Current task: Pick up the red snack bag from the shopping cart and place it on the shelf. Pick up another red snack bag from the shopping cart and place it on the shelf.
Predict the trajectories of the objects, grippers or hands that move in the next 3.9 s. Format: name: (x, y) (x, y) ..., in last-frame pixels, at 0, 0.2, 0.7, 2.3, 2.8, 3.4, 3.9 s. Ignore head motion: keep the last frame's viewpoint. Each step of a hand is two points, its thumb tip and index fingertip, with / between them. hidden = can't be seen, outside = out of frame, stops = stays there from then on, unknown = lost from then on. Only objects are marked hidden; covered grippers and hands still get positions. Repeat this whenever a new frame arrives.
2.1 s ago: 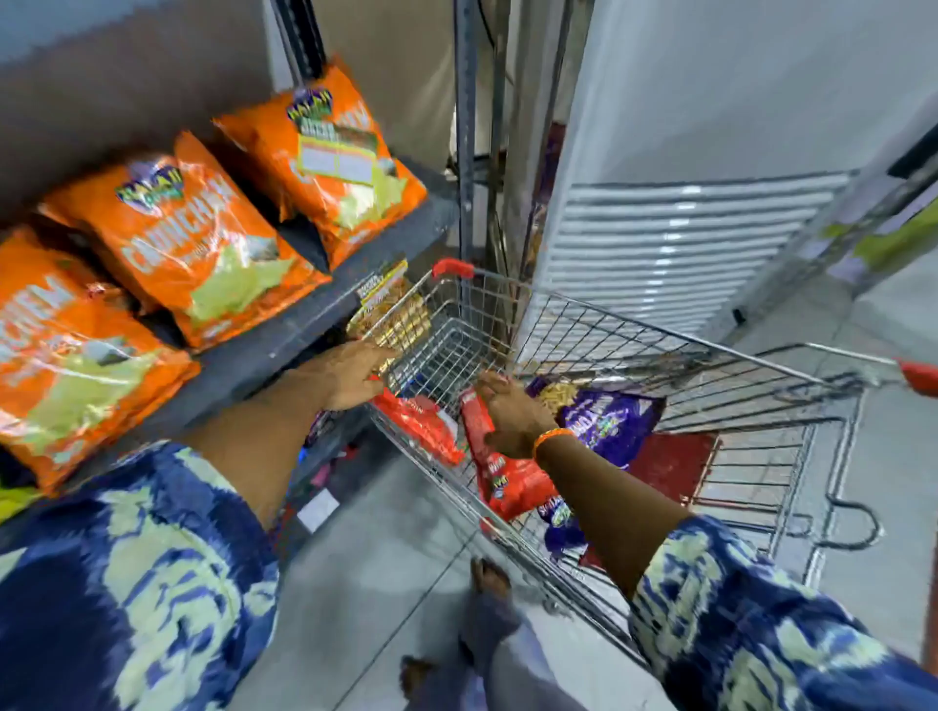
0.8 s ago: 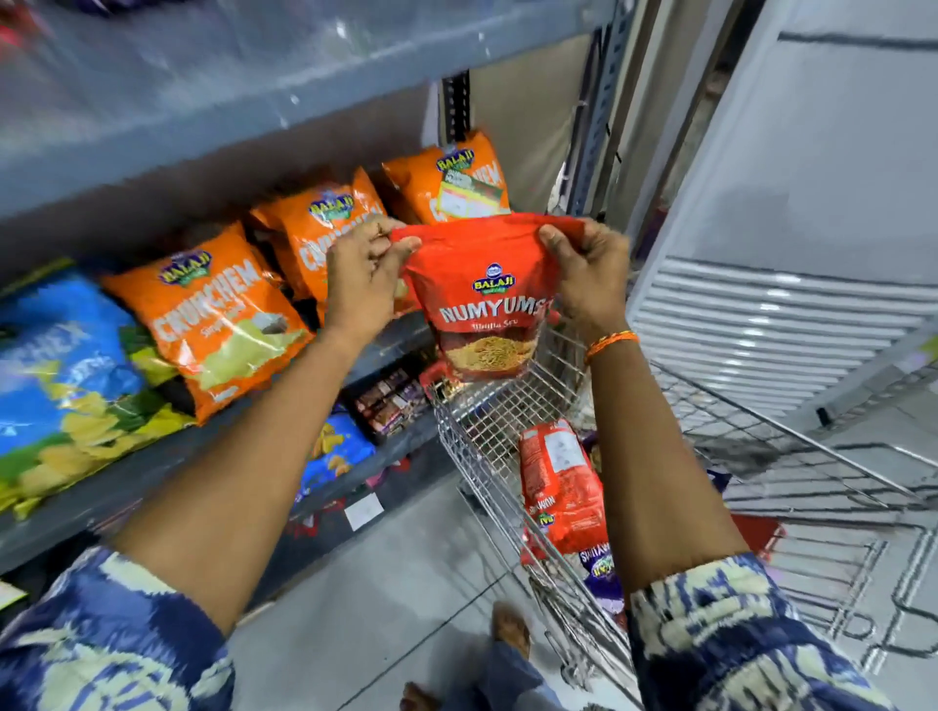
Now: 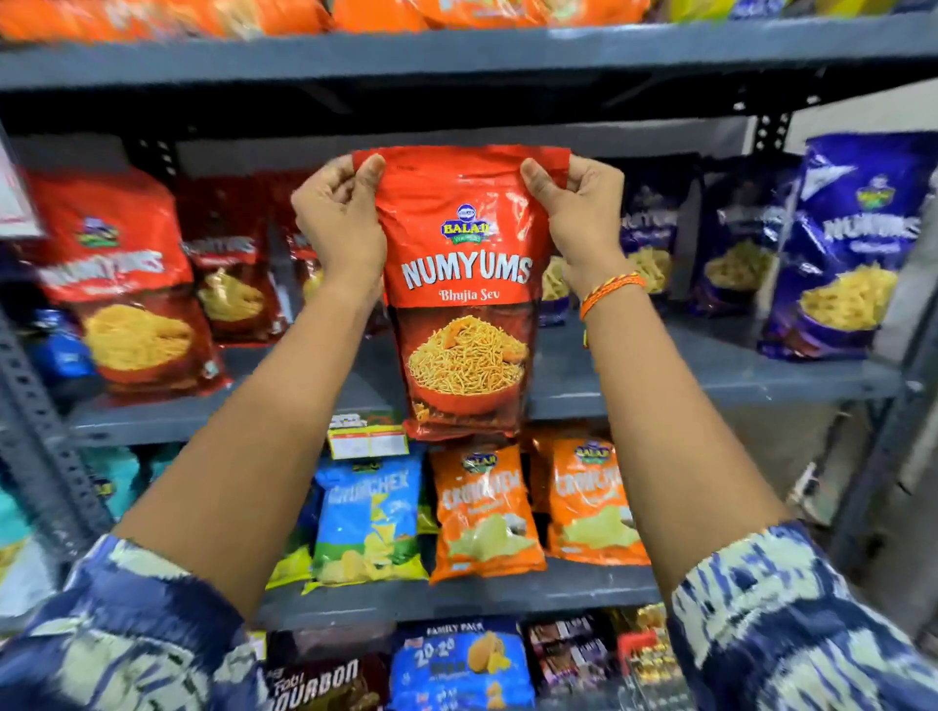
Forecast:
red Numyums snack bag: (465, 293) (391, 279) (326, 269) hidden hidden hidden hidden
left hand: (376, 160)/(372, 173) (305, 143)/(301, 161) (237, 173)/(241, 177) (780, 609)/(779, 574) unknown
right hand: (514, 174)/(512, 176) (437, 165)/(437, 167) (346, 169)/(365, 183) outside outside outside outside

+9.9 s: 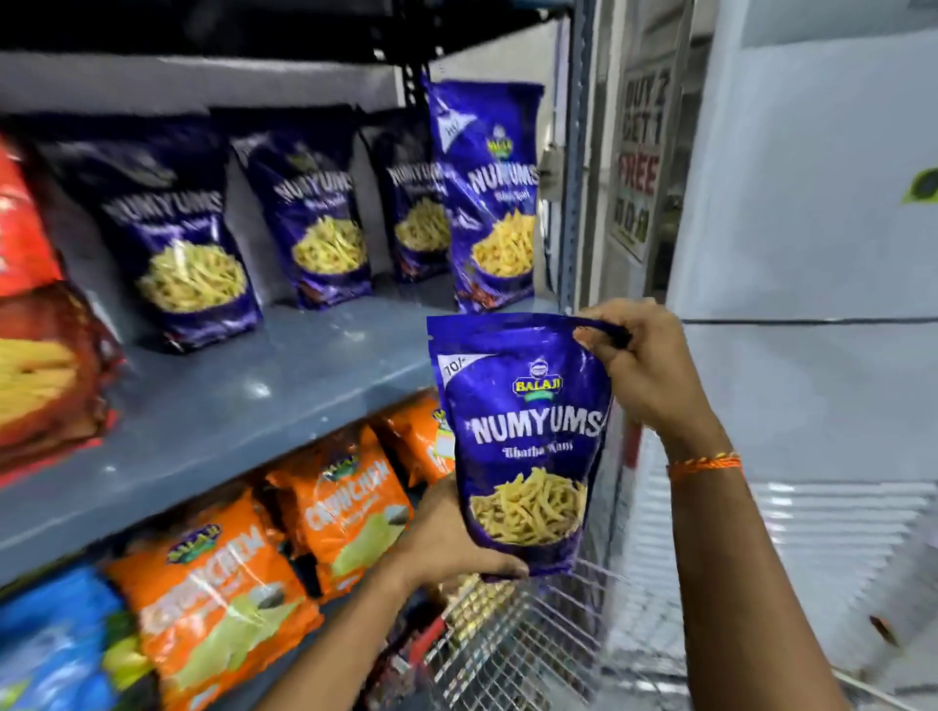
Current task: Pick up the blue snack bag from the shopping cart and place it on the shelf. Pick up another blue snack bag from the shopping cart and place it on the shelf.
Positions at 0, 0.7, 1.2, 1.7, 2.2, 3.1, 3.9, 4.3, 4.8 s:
blue Numyums snack bag: (525, 443) (266, 252) (221, 265) (208, 260) (175, 249) stops
blue Numyums snack bag: hidden hidden hidden hidden hidden outside outside (626, 640) (523, 426)
left hand: (527, 573)/(511, 485) (271, 376)/(212, 309) (235, 372)/(171, 322) (228, 368)/(123, 315) (493, 492)/(450, 418) outside outside (591, 708)/(572, 663) (503, 522)/(495, 479)
right hand: (582, 335)/(566, 335) (259, 70)/(244, 44) (204, 106)/(198, 92) (295, 158)/(281, 86) (587, 399)/(583, 363) outside (703, 663)/(713, 671) (673, 552)/(678, 566) (589, 315)/(594, 330)

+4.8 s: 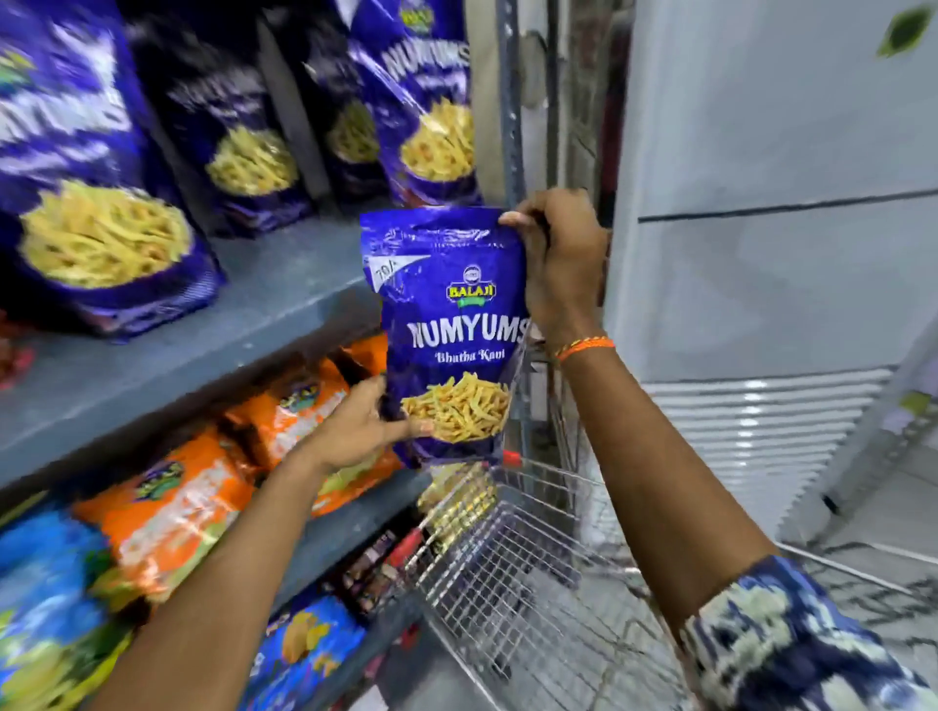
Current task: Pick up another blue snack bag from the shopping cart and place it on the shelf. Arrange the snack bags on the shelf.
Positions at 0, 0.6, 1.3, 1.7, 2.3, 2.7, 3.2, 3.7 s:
blue Numyums snack bag: (81, 183) (81, 183) (81, 183) (75, 190) (58, 184) (36, 178) stops
blue Numyums snack bag: (454, 337) (227, 108) (232, 117) (252, 122) (279, 115) (269, 117) stops
left hand: (442, 434)/(439, 395) (263, 248)/(230, 201) (180, 250)/(109, 235) (170, 281)/(38, 269) (165, 289)/(27, 275) (39, 303)/outside outside outside
right hand: (516, 211)/(524, 228) outside (237, 101)/(334, 39) (241, 247)/(336, 143) (265, 239)/(352, 136) (234, 229)/(347, 133) outside outside

